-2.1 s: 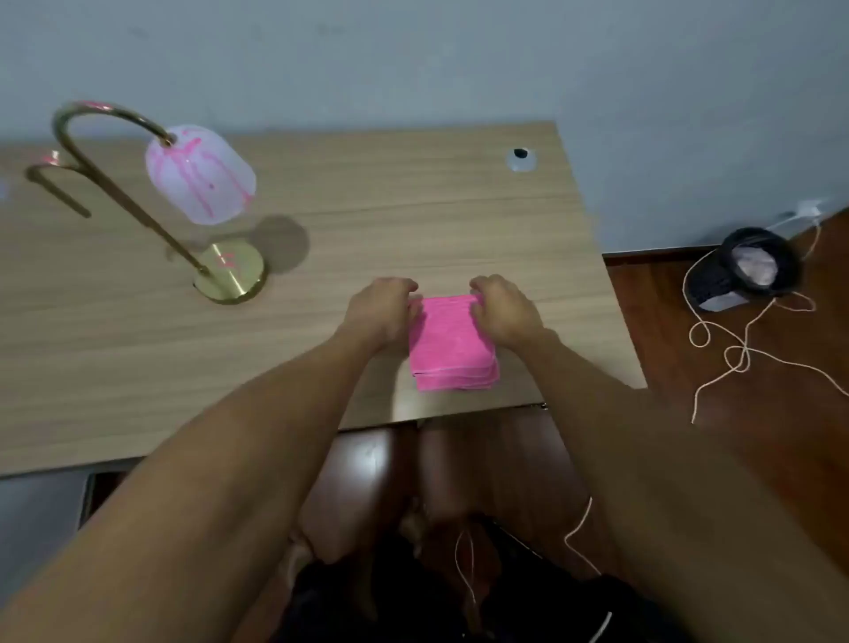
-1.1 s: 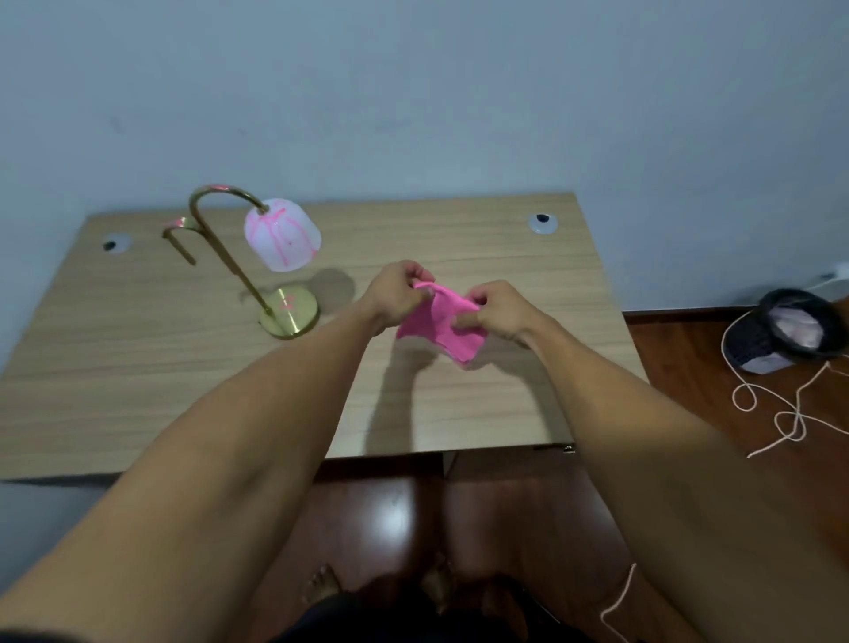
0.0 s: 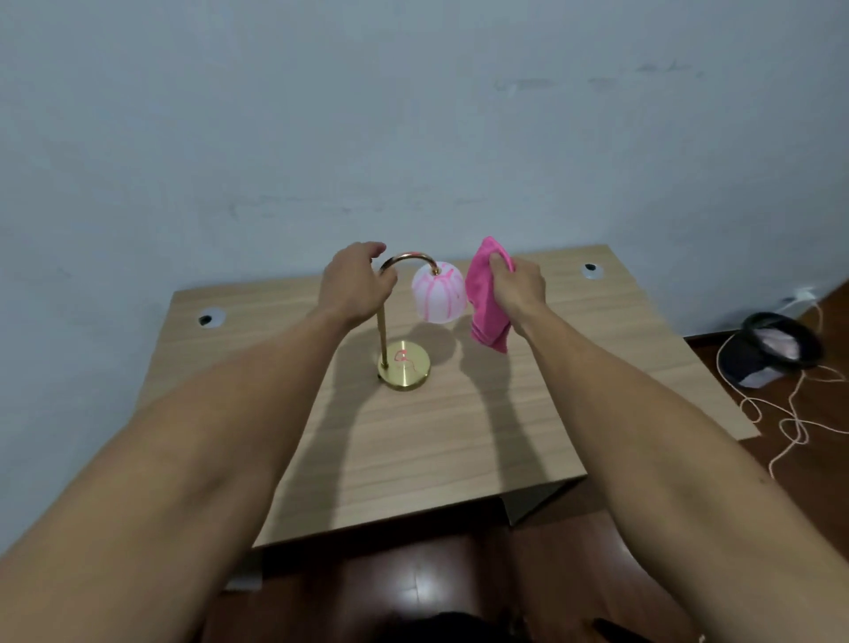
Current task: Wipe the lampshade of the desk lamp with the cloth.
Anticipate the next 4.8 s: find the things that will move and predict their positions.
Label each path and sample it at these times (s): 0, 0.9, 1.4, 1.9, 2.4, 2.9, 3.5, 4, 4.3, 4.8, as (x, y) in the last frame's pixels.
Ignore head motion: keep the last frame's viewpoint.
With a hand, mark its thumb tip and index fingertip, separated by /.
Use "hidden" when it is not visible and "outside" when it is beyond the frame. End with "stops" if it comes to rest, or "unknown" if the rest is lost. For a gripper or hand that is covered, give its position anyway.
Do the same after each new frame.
pink cloth: (487, 294) (451, 274) (456, 277) (461, 289) (462, 297) (452, 292) (449, 289) (446, 281) (448, 286) (453, 295)
left hand: (393, 267)/(380, 249) (384, 272)/(384, 282) stops
right hand: (495, 252)/(490, 277) (450, 259)/(443, 254) (446, 271)/(454, 258) (440, 282)/(454, 262) (431, 296)/(444, 269) (426, 316)/(435, 285) (438, 310)/(444, 283) (436, 289)/(429, 272) (432, 311)/(434, 282) (428, 315)/(438, 284)

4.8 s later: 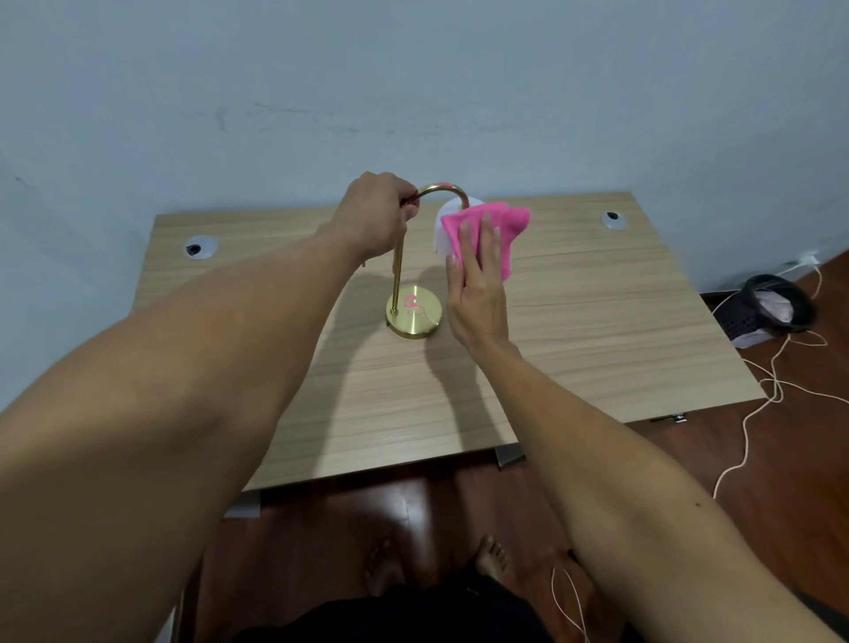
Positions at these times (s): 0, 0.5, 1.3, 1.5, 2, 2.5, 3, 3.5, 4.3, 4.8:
pink cloth: (486, 235) (485, 247) (471, 220) (474, 223) (470, 227) (470, 239) (501, 308) (498, 220) (497, 321) (485, 246)
right hand: (456, 256)/(469, 221) (458, 272)/(472, 236) (438, 237)/(450, 214) (432, 246)/(441, 217) (449, 286)/(431, 248) (431, 290)/(421, 253) (505, 292)/(508, 275) (494, 222)/(501, 195) (519, 294)/(519, 284) (449, 263)/(465, 228)

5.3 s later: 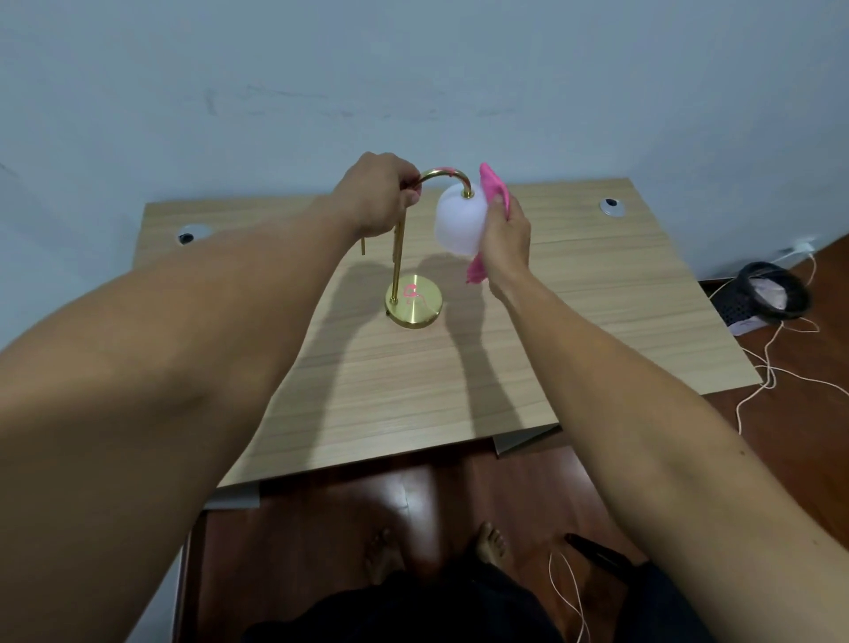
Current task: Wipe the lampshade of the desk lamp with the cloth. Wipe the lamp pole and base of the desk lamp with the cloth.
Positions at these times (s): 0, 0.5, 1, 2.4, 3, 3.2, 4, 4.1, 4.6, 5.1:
pink cloth: (488, 216) (509, 195) (478, 165) (458, 192) (470, 188) (456, 185) (425, 212) (426, 200) (405, 213) (406, 230)
left hand: (408, 193)/(410, 203) (418, 205)/(410, 191) (373, 246)/(347, 214) (362, 239)/(366, 226) (364, 240)/(367, 237) (364, 238)/(367, 236) (365, 240)/(368, 236) (365, 238)/(368, 235) stops
right hand: (493, 179)/(483, 172) (528, 159)/(499, 188) (472, 152)/(461, 141) (427, 204)/(443, 161) (443, 196)/(459, 158) (434, 198)/(444, 160) (444, 185)/(432, 194) (443, 180)/(430, 175) (422, 202)/(402, 222) (405, 234)/(394, 228)

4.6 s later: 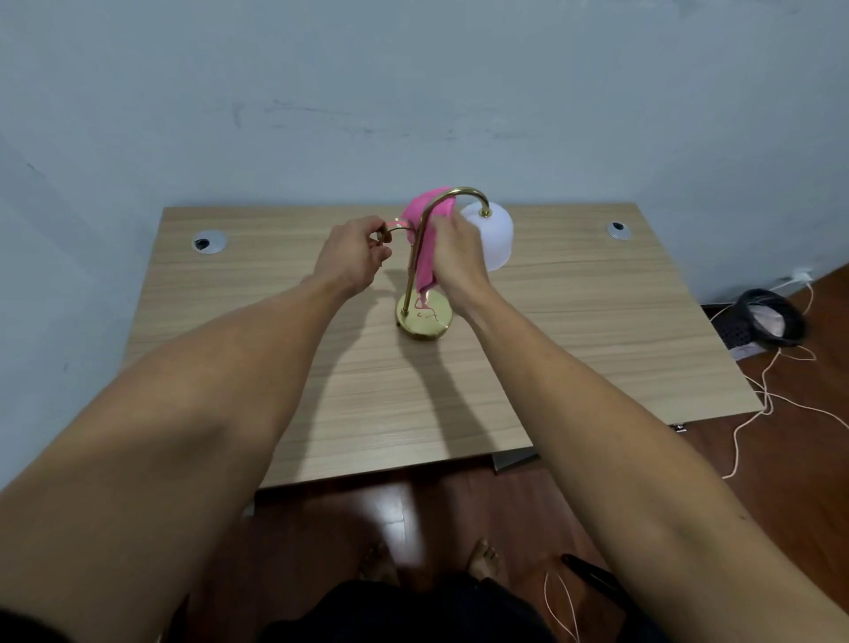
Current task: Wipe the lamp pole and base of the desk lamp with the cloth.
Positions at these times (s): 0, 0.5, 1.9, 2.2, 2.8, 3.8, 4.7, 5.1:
pink cloth: (426, 231) (425, 246) (440, 200) (419, 236) (401, 211) (416, 221) (422, 269) (429, 228)
left hand: (382, 253)/(387, 247) (383, 250)/(387, 243) (382, 247)/(384, 248) (383, 255)/(383, 251) (367, 263)/(385, 258) (386, 260)/(389, 258) (391, 260)/(389, 258) (388, 267)/(387, 262)
right hand: (444, 221)/(423, 239) (424, 251)/(413, 244) (428, 233)/(423, 184) (436, 228)/(420, 208) (391, 254)/(378, 231) (410, 255)/(389, 225) (432, 252)/(420, 233) (423, 254)/(399, 223)

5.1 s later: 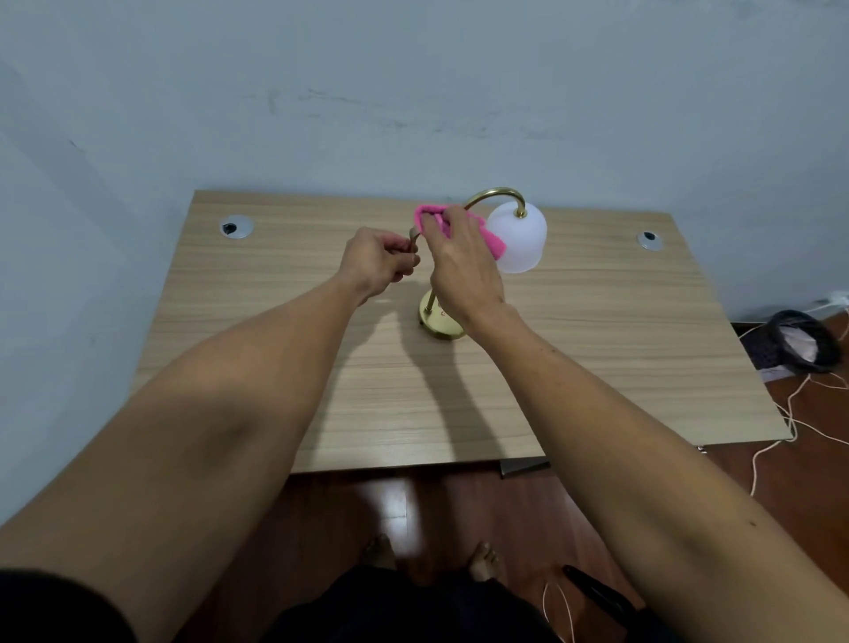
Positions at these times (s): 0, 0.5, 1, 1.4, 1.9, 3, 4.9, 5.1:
pink cloth: (460, 228) (469, 332) (503, 336) (479, 311) (469, 303) (467, 303) (485, 298) (467, 288)
left hand: (414, 264)/(414, 259) (423, 264)/(407, 255) (448, 279)/(431, 271) (452, 266)/(444, 276) stops
right hand: (453, 254)/(430, 221) (477, 308)/(465, 290) (512, 308)/(499, 293) (482, 284)/(474, 282) (458, 324)/(443, 311) (465, 336)/(446, 316) (471, 323)/(461, 309) (450, 313)/(442, 297)

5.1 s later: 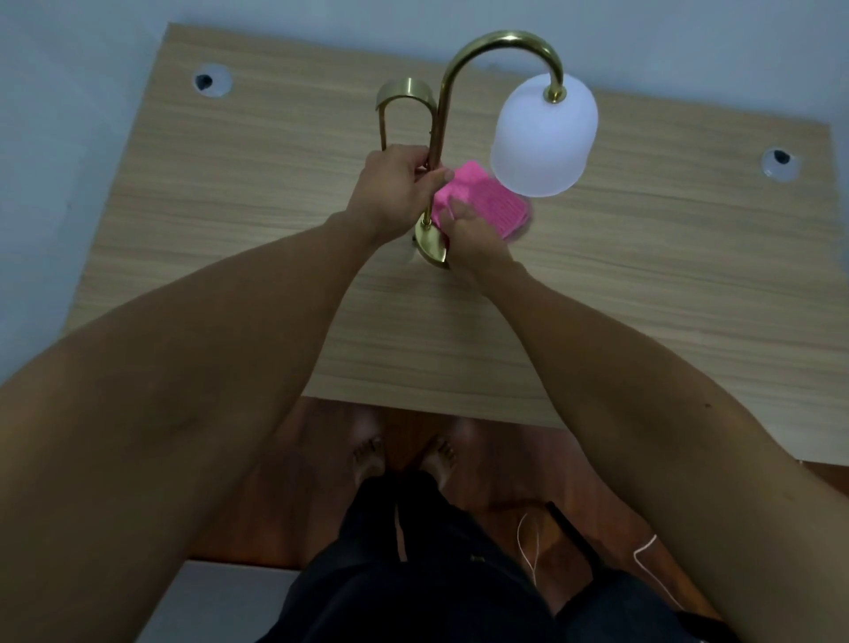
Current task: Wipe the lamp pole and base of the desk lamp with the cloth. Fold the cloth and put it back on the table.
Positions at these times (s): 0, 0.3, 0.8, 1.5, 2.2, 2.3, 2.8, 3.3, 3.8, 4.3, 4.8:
pink cloth: (480, 202) (483, 226) (503, 247) (476, 257) (441, 279) (405, 288) (401, 295) (452, 270) (616, 298) (719, 341) (689, 351)
left hand: (448, 169)/(439, 180) (447, 168)/(437, 183) (449, 167)/(442, 176) (448, 166)/(440, 179) (449, 168)/(443, 178) (447, 171)/(443, 178) (371, 226)/(387, 249) (428, 208)/(428, 232) (581, 224)/(570, 248) (699, 295)/(688, 310) (663, 305)/(656, 319)
right hand: (451, 232)/(447, 209) (472, 267)/(452, 243) (473, 265)/(475, 237) (457, 295)/(442, 267) (428, 275)/(428, 272) (412, 281)/(408, 270) (423, 270)/(419, 264) (476, 270)/(475, 254) (677, 268)/(659, 257) (777, 304)/(753, 295) (741, 330)/(726, 325)

